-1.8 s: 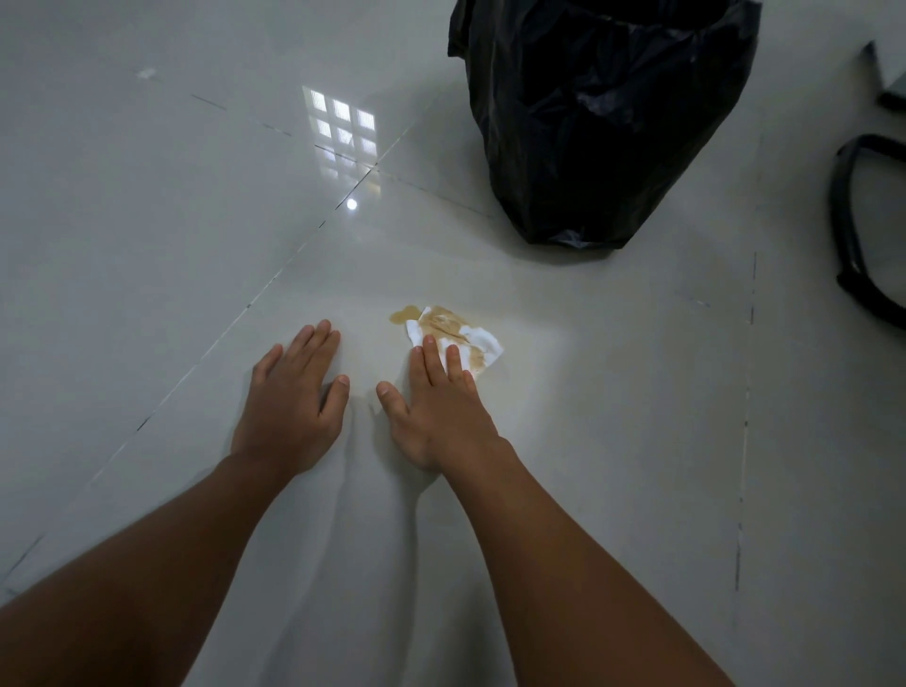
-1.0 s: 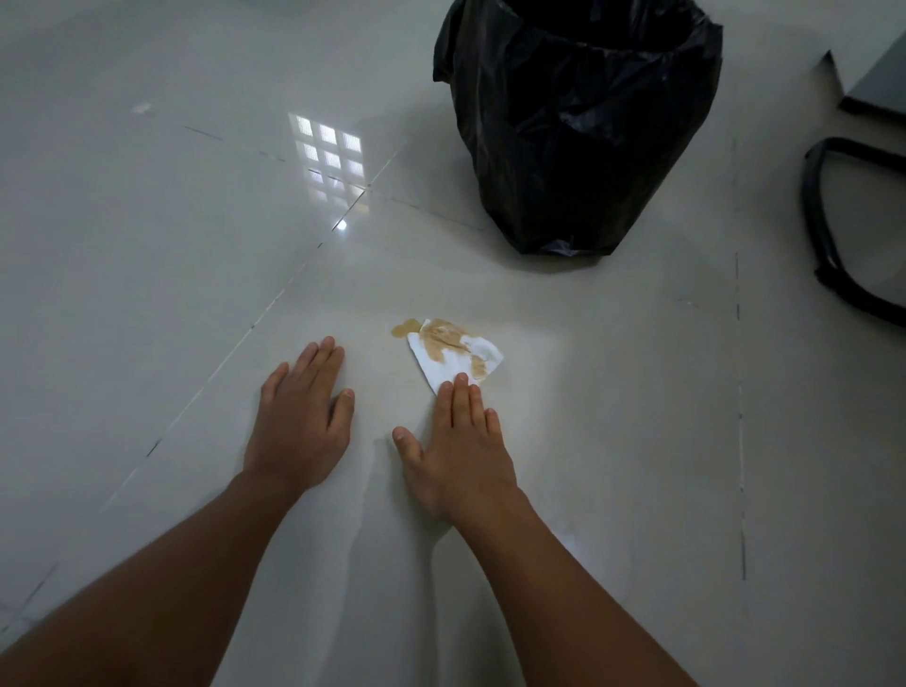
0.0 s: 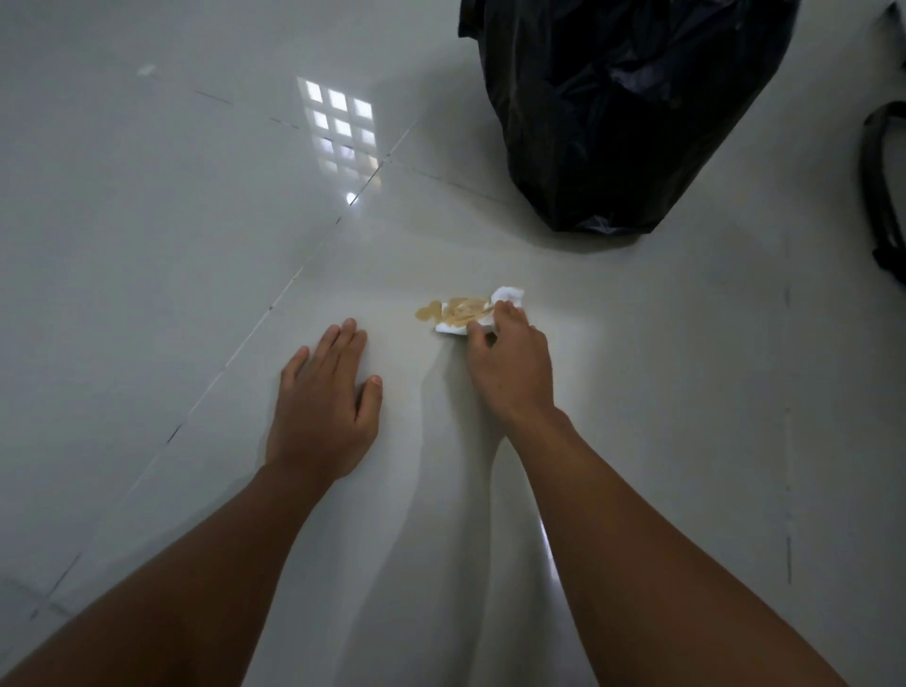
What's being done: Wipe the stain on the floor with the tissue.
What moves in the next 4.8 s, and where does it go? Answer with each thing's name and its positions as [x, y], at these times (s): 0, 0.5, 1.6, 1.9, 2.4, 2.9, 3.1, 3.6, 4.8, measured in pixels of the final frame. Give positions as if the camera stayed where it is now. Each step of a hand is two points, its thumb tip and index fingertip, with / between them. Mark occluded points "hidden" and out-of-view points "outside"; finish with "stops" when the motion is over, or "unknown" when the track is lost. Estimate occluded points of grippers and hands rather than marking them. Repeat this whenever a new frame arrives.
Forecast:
stained white tissue: [477, 312] [443, 294] [567, 356] [566, 358] [515, 342] [425, 413] [508, 388] [490, 381] [471, 490]
right hand: [478, 323]/[494, 309] [460, 327]/[443, 287] [583, 375]/[574, 342] [581, 369]/[570, 345] [520, 345]/[520, 331] [432, 419]/[424, 404] [515, 404]/[507, 378] [477, 399]/[480, 380] [476, 486]/[471, 482]

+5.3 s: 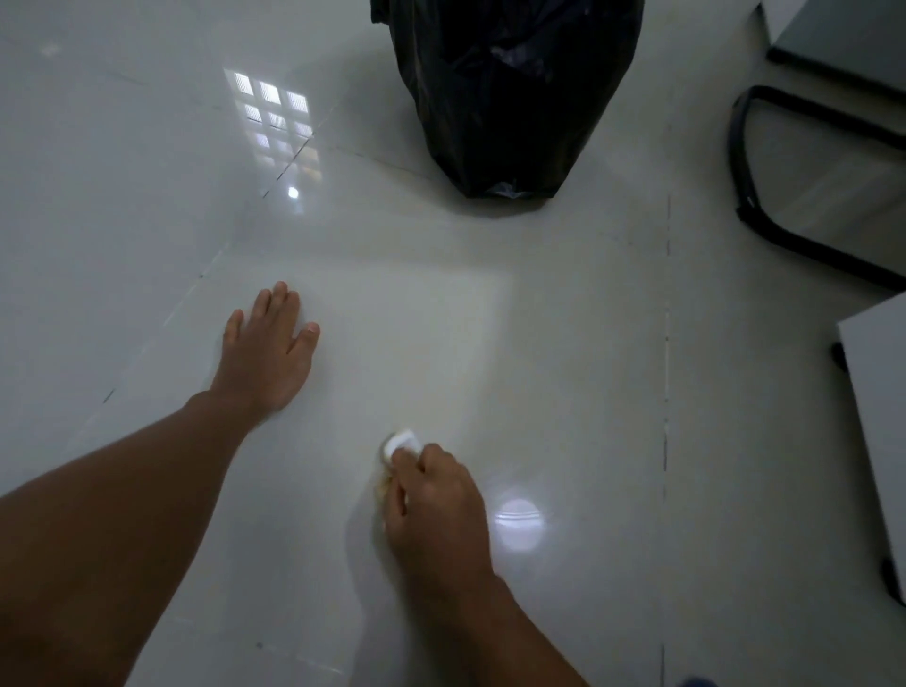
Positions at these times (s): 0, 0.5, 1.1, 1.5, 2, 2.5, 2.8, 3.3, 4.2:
stained white tissue: [396, 463] [453, 508] [398, 484] [533, 371] [543, 369] [509, 286] [458, 236] [448, 248] [409, 281]
right hand: [401, 485]/[399, 467] [460, 512]/[457, 494] [401, 493]/[406, 474] [543, 362]/[553, 374] [550, 364]/[552, 360] [514, 281]/[517, 281] [465, 238]/[468, 236] [452, 255]/[456, 244] [414, 283]/[409, 273]

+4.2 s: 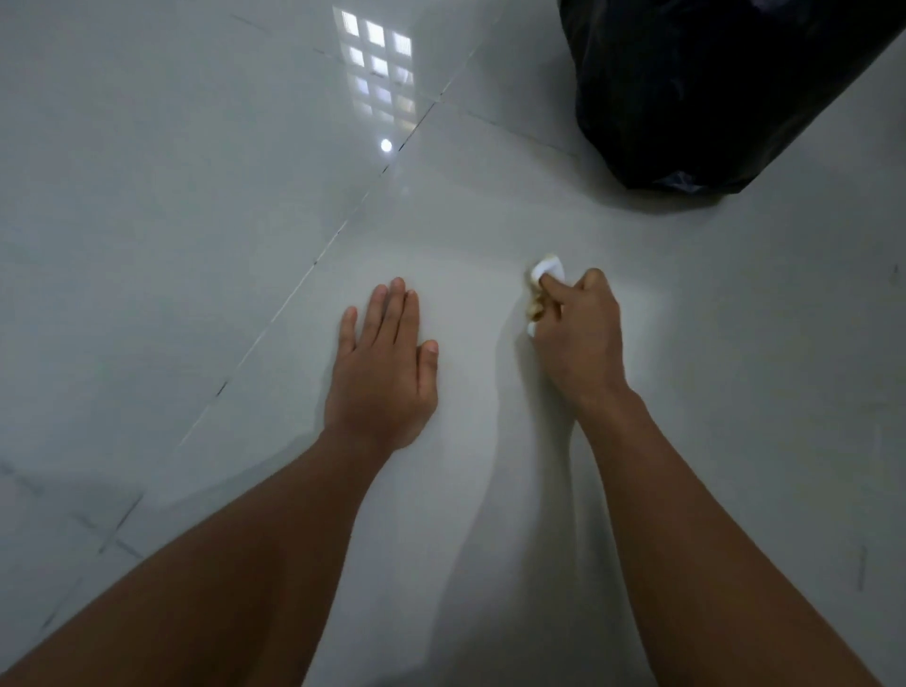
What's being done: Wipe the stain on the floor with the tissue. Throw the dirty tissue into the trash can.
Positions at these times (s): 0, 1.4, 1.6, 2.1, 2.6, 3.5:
stained white tissue: [544, 290] [482, 550] [649, 494] [667, 484] [594, 439] outside
left hand: [424, 346]/[407, 295] [401, 369]/[402, 313] [401, 364]/[404, 310] [403, 373]/[403, 316] [405, 375]/[405, 315] outside
right hand: [551, 295]/[543, 280] [490, 571]/[485, 540] [658, 505]/[654, 490] [675, 501]/[668, 486] [608, 451]/[592, 441] outside

